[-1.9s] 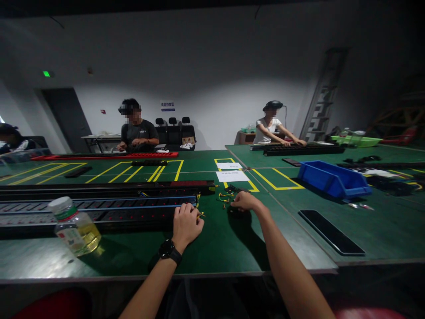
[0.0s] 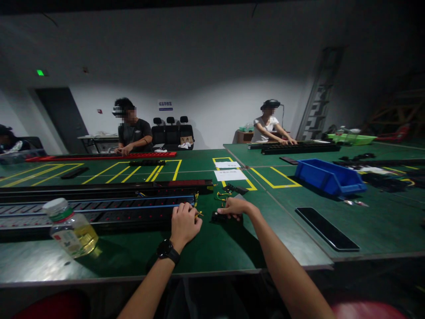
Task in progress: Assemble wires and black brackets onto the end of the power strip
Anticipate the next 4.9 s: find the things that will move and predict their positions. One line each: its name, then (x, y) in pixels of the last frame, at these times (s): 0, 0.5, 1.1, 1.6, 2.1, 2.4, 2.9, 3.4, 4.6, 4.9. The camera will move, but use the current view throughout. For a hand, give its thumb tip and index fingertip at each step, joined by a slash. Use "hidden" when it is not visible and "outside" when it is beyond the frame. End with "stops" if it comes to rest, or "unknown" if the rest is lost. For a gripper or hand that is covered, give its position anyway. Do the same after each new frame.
black square bracket: (218, 217) (215, 218) (214, 213) (210, 213) (205, 217) (203, 218) (200, 216) stops
right hand: (215, 213)/(230, 218) (217, 223)/(227, 218) (218, 221)/(216, 211) (211, 210)/(214, 209) (205, 217)/(207, 215) (203, 217)/(204, 214) (201, 213)/(202, 212) stops

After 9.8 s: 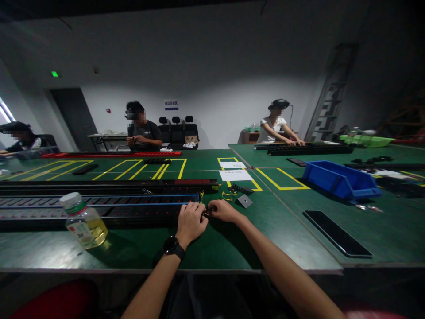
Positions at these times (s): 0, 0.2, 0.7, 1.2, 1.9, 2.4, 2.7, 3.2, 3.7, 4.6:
left hand: (202, 217)/(204, 213) (202, 217)/(204, 213) (202, 216)/(204, 213) (202, 216)/(204, 213) (203, 216)/(205, 213) (202, 216)/(204, 213) (202, 216)/(205, 213) (204, 216)/(205, 212) (204, 214)/(205, 209) (195, 206)/(197, 202)
right hand: (209, 214)/(208, 211) (210, 214)/(208, 211) (210, 214)/(208, 212) (209, 214)/(208, 211) (210, 214)/(208, 212) (209, 214)/(208, 212) (210, 214)/(208, 211) (226, 190)/(222, 190) (224, 198)/(222, 199) (217, 195)/(214, 195)

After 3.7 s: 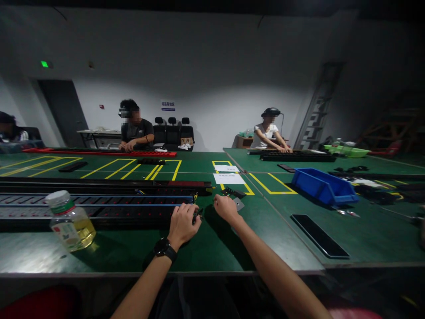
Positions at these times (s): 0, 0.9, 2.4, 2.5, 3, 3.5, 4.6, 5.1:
short yellow-green wire: (216, 201) (213, 198) (217, 200) (216, 201) (213, 195) (202, 214) stops
left hand: (197, 216)/(199, 212) (189, 208)/(191, 204) (190, 211)/(192, 203) (190, 210)/(192, 203) (190, 211)/(194, 207) (199, 216)/(200, 213) stops
right hand: (218, 201)/(216, 202) (211, 198)/(208, 198) (221, 204)/(218, 203) (220, 204)/(218, 204) (215, 193)/(215, 195) (202, 213)/(203, 211) stops

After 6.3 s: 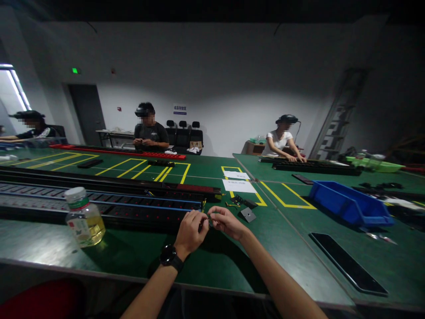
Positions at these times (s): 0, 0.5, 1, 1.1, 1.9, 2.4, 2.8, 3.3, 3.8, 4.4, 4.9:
short yellow-green wire: (209, 220) (202, 213) (202, 214) (202, 214) (202, 211) (201, 213) hidden hidden hidden hidden hidden
left hand: (205, 220)/(207, 224) (197, 215)/(200, 215) (199, 213)/(201, 211) (198, 212)/(201, 211) (197, 212)/(200, 212) (197, 211)/(199, 210) (199, 204)/(200, 206) stops
right hand: (210, 216)/(209, 215) (219, 200)/(219, 205) (220, 201)/(223, 207) (220, 201)/(223, 207) (219, 203)/(222, 208) (218, 203)/(221, 208) stops

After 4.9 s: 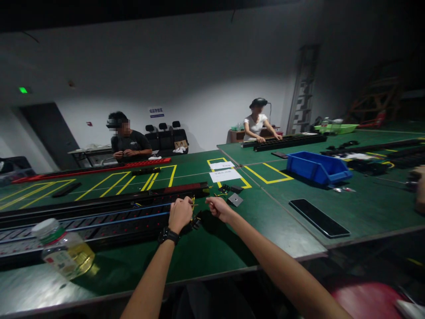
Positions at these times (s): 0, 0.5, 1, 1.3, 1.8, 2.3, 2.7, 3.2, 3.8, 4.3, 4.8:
black square bracket with gray face: (235, 199) (235, 199) (235, 199) (235, 199) (229, 199) (223, 191) (214, 197) (213, 199) (213, 198) (209, 206) (206, 208)
right hand: (205, 199)/(207, 203) (205, 200)/(207, 204) (209, 197)/(210, 206) (217, 196)/(220, 194) (229, 200)/(230, 195) (220, 193)/(222, 186) (210, 202)/(208, 189) (209, 203)/(207, 193) (208, 202)/(209, 191) (207, 211)/(211, 200) (210, 202)/(209, 200)

